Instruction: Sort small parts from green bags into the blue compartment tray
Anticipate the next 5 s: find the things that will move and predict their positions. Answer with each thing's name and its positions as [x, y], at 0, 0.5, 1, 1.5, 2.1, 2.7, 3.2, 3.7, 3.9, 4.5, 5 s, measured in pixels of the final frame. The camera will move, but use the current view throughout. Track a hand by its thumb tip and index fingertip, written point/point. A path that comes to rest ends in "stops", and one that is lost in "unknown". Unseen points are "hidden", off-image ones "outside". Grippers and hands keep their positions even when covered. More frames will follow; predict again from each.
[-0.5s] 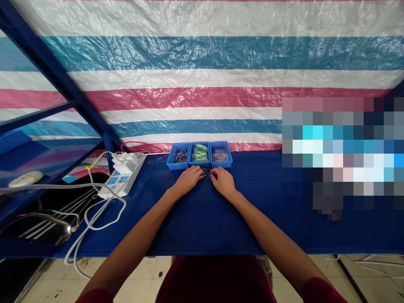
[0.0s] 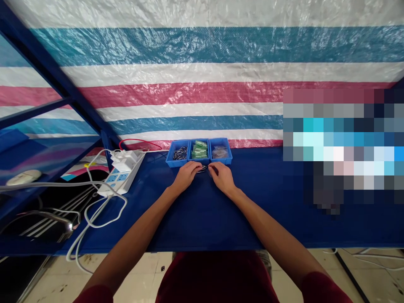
left hand: [201, 167]/[203, 168] [202, 167]/[202, 168] [202, 166]/[201, 163] [201, 166]/[204, 161] [199, 163]/[200, 160] [196, 162]/[199, 163] [198, 164]/[202, 166] [199, 164]/[199, 160] [198, 164]/[200, 162] [202, 168]/[201, 165] [203, 167]/[202, 166]

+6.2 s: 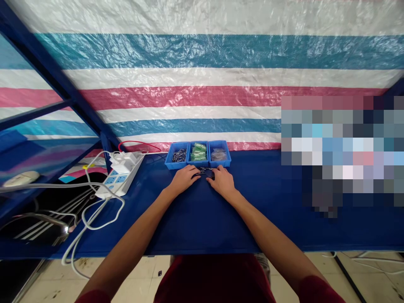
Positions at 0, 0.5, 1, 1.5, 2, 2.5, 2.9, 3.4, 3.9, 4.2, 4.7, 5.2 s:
small clear plastic bag: [209, 173] [208, 173] [208, 173] [204, 173] [202, 171] [203, 170] [203, 169] [202, 168] [203, 168] [217, 156] stops
left hand: [201, 175]/[200, 174] [198, 171]/[199, 170] [198, 171]/[200, 171] [203, 174]/[204, 174] [203, 172]/[201, 160] [200, 169]/[200, 170] [203, 172]/[202, 163] [200, 169]/[200, 161] [201, 168]/[199, 167] [196, 168]/[197, 168] [197, 173]/[197, 175] [199, 169]/[201, 171]
right hand: [208, 178]/[212, 173] [209, 175]/[210, 174] [212, 177]/[211, 176] [206, 173]/[203, 173] [209, 172]/[202, 168] [206, 171]/[203, 174] [207, 170]/[207, 177] [209, 170]/[204, 167] [206, 170]/[204, 172] [217, 159]/[218, 153] [210, 169]/[205, 168] [206, 171]/[203, 171]

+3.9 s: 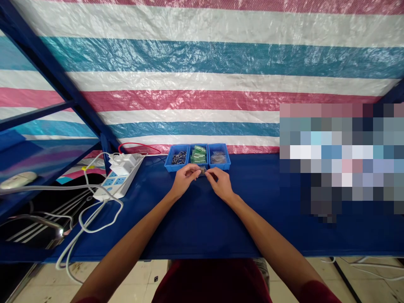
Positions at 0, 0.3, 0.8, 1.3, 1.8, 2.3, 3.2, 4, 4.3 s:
small clear plastic bag: [203, 171] [217, 159] stops
left hand: [201, 171]/[199, 170] [195, 170]/[196, 171] [197, 176]/[197, 178] [199, 172]/[200, 174] [204, 178]/[205, 175] [203, 177]/[205, 175] [202, 176]/[205, 175] [199, 169]/[201, 166] [199, 170]/[202, 165]
right hand: [206, 173]/[204, 175] [217, 162]/[217, 156] [210, 172]/[205, 171] [206, 174]/[203, 174] [206, 173]/[202, 174] [207, 173]/[203, 170] [205, 175]/[203, 177] [207, 173]/[207, 182] [208, 172]/[208, 181]

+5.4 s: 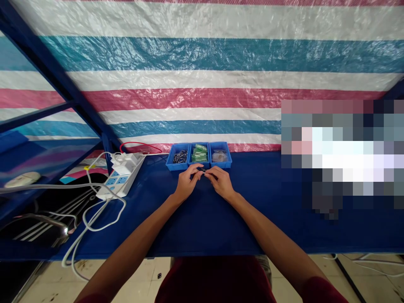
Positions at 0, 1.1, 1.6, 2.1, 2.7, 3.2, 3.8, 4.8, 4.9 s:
left hand: [202, 172]/[203, 166] [184, 158]/[182, 153] [199, 172]/[199, 174] [202, 173]/[204, 175] [202, 171]/[203, 171] [198, 168]/[199, 161] [197, 167]/[200, 163] [198, 168]/[202, 168] [197, 168]/[201, 167]

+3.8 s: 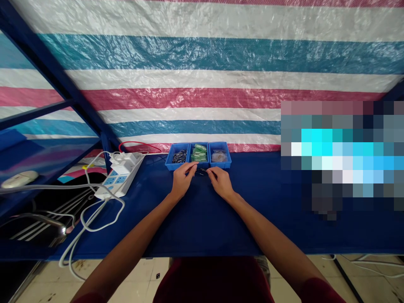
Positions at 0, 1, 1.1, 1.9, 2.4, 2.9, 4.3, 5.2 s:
left hand: [196, 167]/[199, 163] [198, 168]/[201, 169] [197, 168]/[200, 167] [198, 169]/[201, 167] [197, 167]/[201, 171] [197, 167]/[197, 166] [199, 169]/[200, 166] [204, 175]/[204, 177]

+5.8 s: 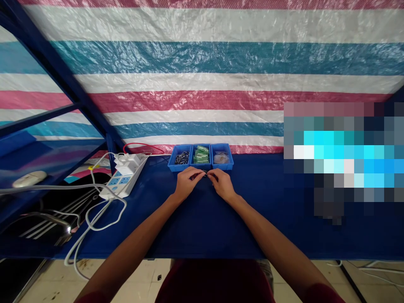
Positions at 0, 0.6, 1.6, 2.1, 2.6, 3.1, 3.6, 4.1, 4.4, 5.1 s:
left hand: [205, 173]/[205, 174] [193, 163]/[194, 160] [203, 174]/[205, 174] [207, 178]/[209, 177] [205, 175]/[208, 174] [202, 170]/[203, 169] [199, 171]/[205, 170] [200, 169]/[202, 170] [199, 168]/[202, 167] [196, 167]/[197, 170]

